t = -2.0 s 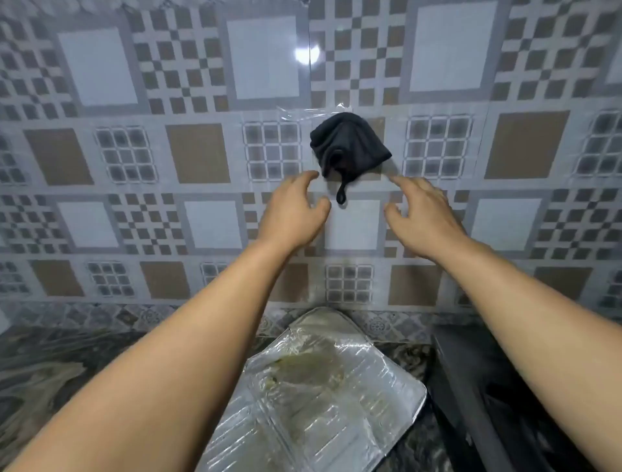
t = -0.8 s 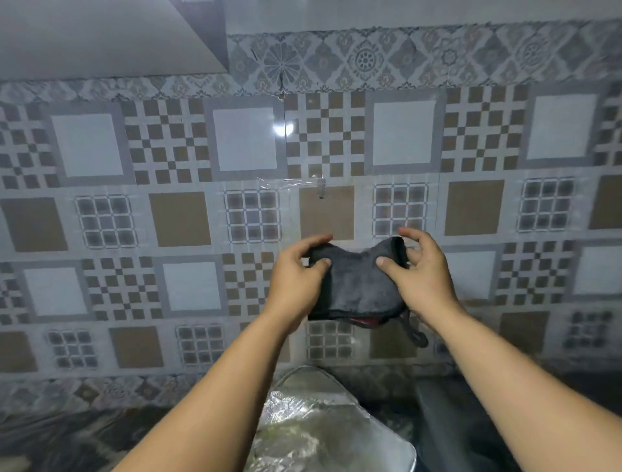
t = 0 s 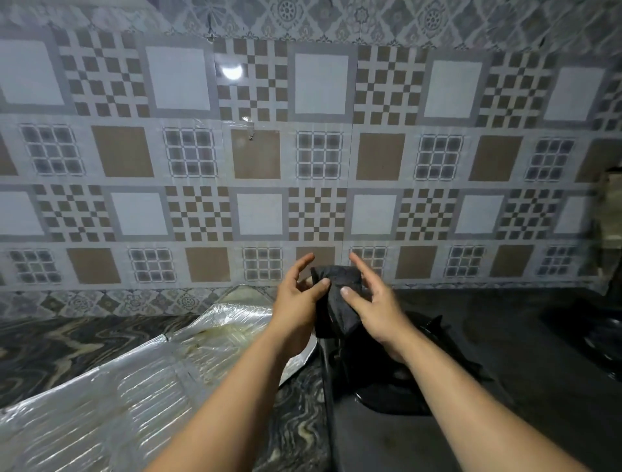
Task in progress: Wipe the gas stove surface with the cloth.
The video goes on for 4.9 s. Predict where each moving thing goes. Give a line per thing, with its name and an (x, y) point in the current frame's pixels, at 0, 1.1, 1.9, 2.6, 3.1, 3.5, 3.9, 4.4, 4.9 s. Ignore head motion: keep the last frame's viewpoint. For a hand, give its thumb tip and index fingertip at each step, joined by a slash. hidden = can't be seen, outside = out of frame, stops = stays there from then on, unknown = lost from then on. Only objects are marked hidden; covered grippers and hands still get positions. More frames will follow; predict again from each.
dark gray cloth with hanging loop: (338, 300) (337, 295) (337, 310) (360, 293) (402, 296) (427, 299) (428, 304) (472, 295) (499, 292)
left hand: (329, 282)/(321, 255) (325, 310)/(320, 302) (319, 305)/(319, 305) (358, 297)/(341, 275) (374, 300)/(354, 283) (403, 301)/(375, 285) (403, 301)/(389, 281) (403, 299)/(388, 282) (404, 290)/(389, 285)
right hand: (341, 289)/(346, 251) (339, 289)/(319, 276) (325, 298)/(317, 283) (351, 290)/(348, 276) (395, 290)/(389, 273) (419, 290)/(418, 275) (420, 298)/(413, 282) (465, 289)/(462, 278) (492, 287)/(498, 277)

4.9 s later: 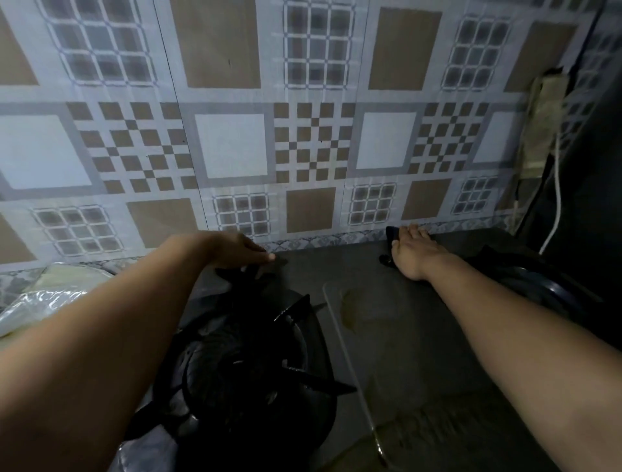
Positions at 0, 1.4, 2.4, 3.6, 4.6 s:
dark gray cloth with hanging loop: (400, 245) (475, 229) (418, 237) (394, 296) (391, 417)
left hand: (276, 257)/(267, 248) (347, 261)/(334, 237) (343, 261)/(333, 239) (335, 257)/(330, 237) (341, 262)/(332, 240)
right hand: (394, 239)/(404, 225) (463, 234)/(483, 214) (402, 236)/(422, 219) (383, 288)/(378, 260) (368, 402)/(356, 347)

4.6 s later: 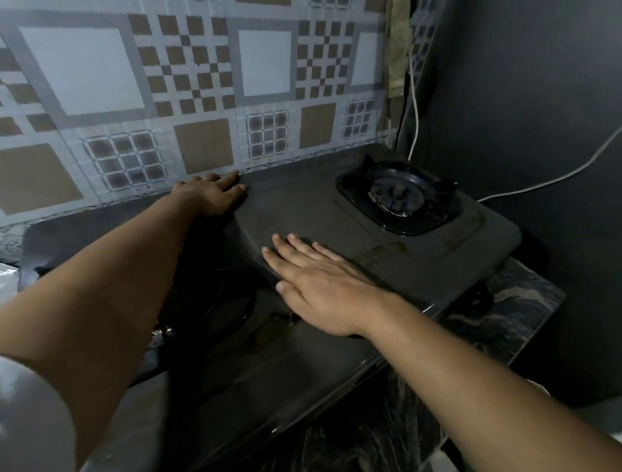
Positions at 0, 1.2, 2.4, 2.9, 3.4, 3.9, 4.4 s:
dark gray cloth with hanging loop: (301, 284) (401, 286) (444, 259) (481, 215) (491, 219) (435, 255) (354, 289)
left hand: (245, 187)/(235, 171) (250, 182)/(237, 170) (362, 235)/(360, 209) (368, 235)/(363, 209) (367, 236)/(361, 209) (345, 231)/(339, 200) (116, 340)/(127, 275)
right hand: (281, 278)/(266, 243) (394, 285)/(386, 252) (441, 258)/(423, 234) (478, 212)/(469, 197) (498, 211)/(497, 206) (432, 255)/(423, 229) (339, 295)/(342, 256)

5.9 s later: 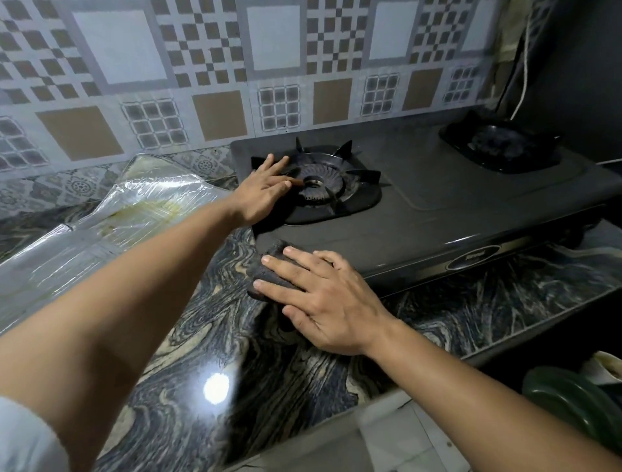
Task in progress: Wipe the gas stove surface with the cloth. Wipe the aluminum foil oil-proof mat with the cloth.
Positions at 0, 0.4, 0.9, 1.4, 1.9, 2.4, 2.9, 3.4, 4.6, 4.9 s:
dark gray cloth with hanging loop: (280, 276) (310, 272) (413, 246) (464, 237) (369, 227) (49, 412) outside outside outside outside
left hand: (287, 182)/(300, 182) (287, 181)/(299, 183) (288, 182)/(299, 177) (287, 186)/(282, 175) (223, 226)/(193, 203) outside outside outside outside outside
right hand: (287, 300)/(262, 271) (315, 296)/(293, 262) (412, 268)/(401, 231) (464, 256)/(455, 220) (379, 241)/(359, 205) (53, 409)/outside outside outside outside outside

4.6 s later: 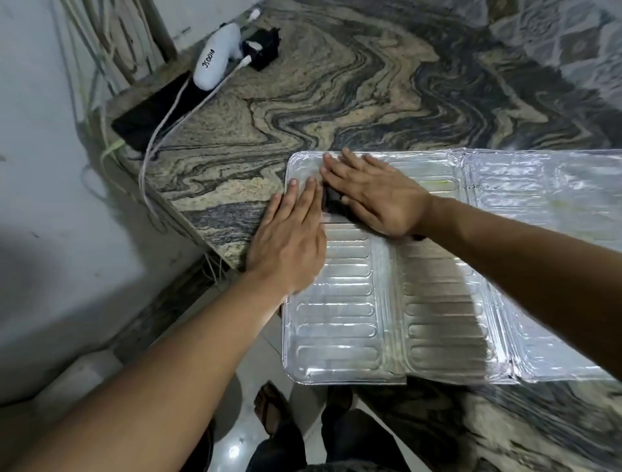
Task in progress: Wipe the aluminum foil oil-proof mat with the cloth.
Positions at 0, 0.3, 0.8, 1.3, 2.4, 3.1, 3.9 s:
dark gray cloth with hanging loop: (350, 197) (351, 181) (387, 295) (411, 319) (446, 254) (505, 298) (528, 209)
left hand: (321, 222)/(316, 183) (321, 219)/(315, 182) (324, 220)/(317, 180) (363, 245)/(359, 202) (388, 254)/(374, 207) (450, 277)/(416, 226) (479, 292)/(430, 228)
right hand: (345, 199)/(326, 168) (343, 183)/(331, 149) (387, 310)/(372, 266) (416, 333)/(394, 289) (446, 269)/(430, 228) (512, 311)/(484, 271) (529, 216)/(517, 181)

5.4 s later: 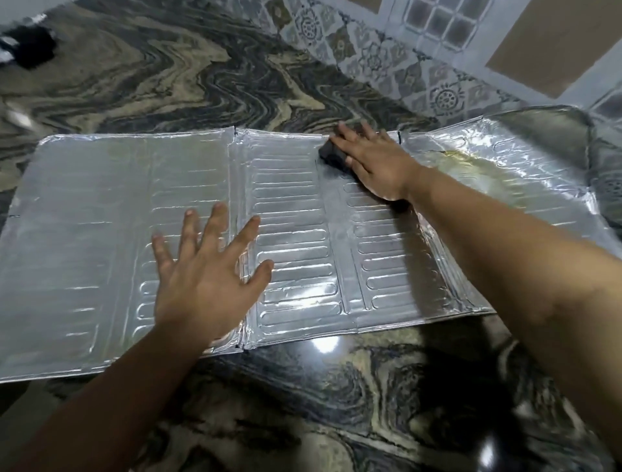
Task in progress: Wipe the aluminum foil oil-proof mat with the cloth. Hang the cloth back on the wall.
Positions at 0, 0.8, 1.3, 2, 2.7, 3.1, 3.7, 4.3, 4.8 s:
dark gray cloth with hanging loop: (348, 158) (411, 288) (436, 287) (444, 154) (495, 246) (522, 253) (494, 175) (518, 197) outside
left hand: (270, 258)/(251, 211) (271, 266)/(257, 218) (393, 257)/(382, 211) (394, 259)/(387, 210) (394, 261)/(388, 213) (392, 263)/(389, 214) (394, 262)/(391, 213) (401, 256)/(385, 222) outside
right hand: (348, 158)/(335, 135) (416, 306)/(395, 262) (412, 268)/(459, 253) (420, 148)/(438, 128) (481, 241)/(505, 217) (508, 242)/(540, 221) (478, 158)/(511, 156) (527, 211)/(532, 206) outside

